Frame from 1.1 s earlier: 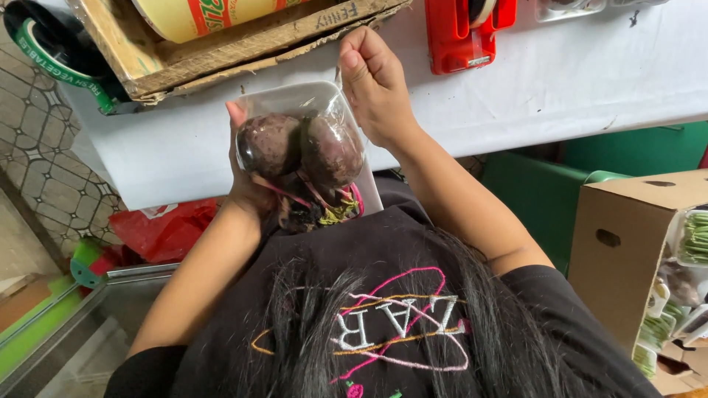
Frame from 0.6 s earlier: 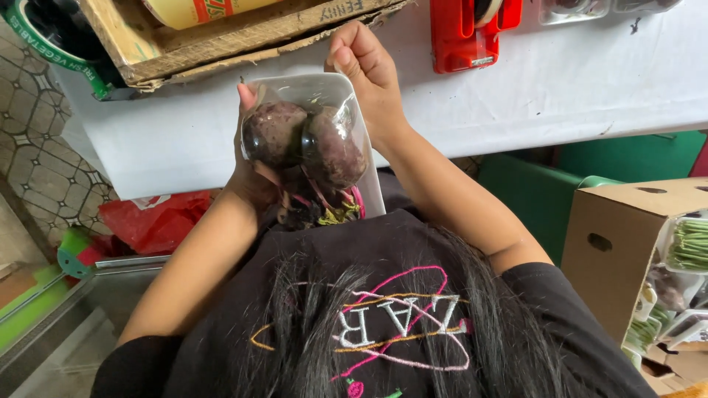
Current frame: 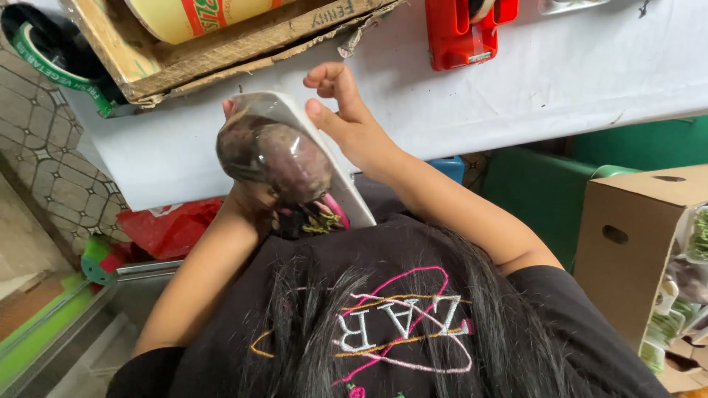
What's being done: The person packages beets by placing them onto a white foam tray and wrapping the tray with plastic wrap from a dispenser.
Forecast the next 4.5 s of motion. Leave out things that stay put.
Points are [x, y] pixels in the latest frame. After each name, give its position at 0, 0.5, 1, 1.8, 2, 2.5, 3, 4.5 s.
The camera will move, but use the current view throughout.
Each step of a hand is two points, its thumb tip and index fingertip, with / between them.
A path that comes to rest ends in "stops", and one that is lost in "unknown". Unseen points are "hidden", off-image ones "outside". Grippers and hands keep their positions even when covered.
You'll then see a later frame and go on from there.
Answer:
plastic-wrapped white foam tray of beets: [294, 164] [292, 163] [295, 158] [342, 167] [344, 147] [342, 123] [339, 121] [362, 111]
left hand: [242, 101]/[320, 92] [247, 99]/[318, 97] [238, 99]/[307, 96] [278, 111]/[362, 94] [299, 102]/[335, 79] [346, 133]/[317, 80] [401, 150]/[402, 123] [383, 74]/[381, 78]
right hand: [316, 101]/[311, 87] [340, 178]/[341, 176] [328, 174]/[315, 169] [373, 129]/[346, 160] [402, 99]/[384, 106] [387, 94]/[406, 75] [482, 26]/[480, 39] [400, 151]/[419, 141]

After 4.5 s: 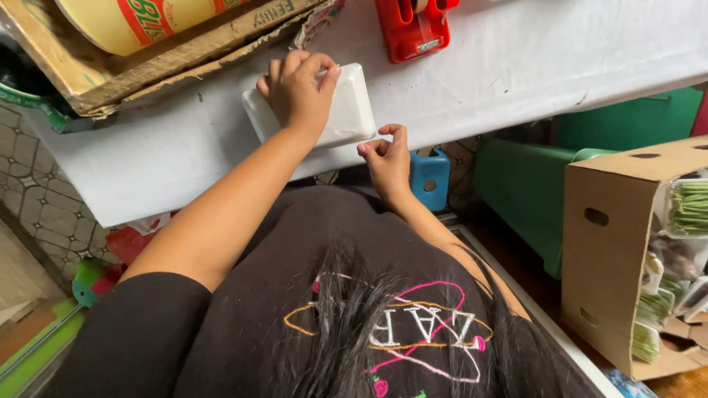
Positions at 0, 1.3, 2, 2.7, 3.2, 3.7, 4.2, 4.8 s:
plastic-wrapped white foam tray of beets: [315, 108] [301, 115] [301, 115] [314, 112] [316, 110] [304, 112] stops
left hand: [334, 70]/[331, 74] [417, 78]/[416, 77] [397, 82]/[397, 88] [298, 77]/[273, 63] [302, 86]/[298, 71] [411, 65]/[411, 69] [424, 65]/[421, 71] [247, 93]/[243, 93]
right hand: [361, 146]/[379, 135] [441, 121]/[435, 128] [399, 159]/[417, 132] [329, 151]/[345, 149] [425, 77]/[438, 66] [443, 109]/[435, 117] [435, 142]/[432, 136] [293, 174]/[317, 161]

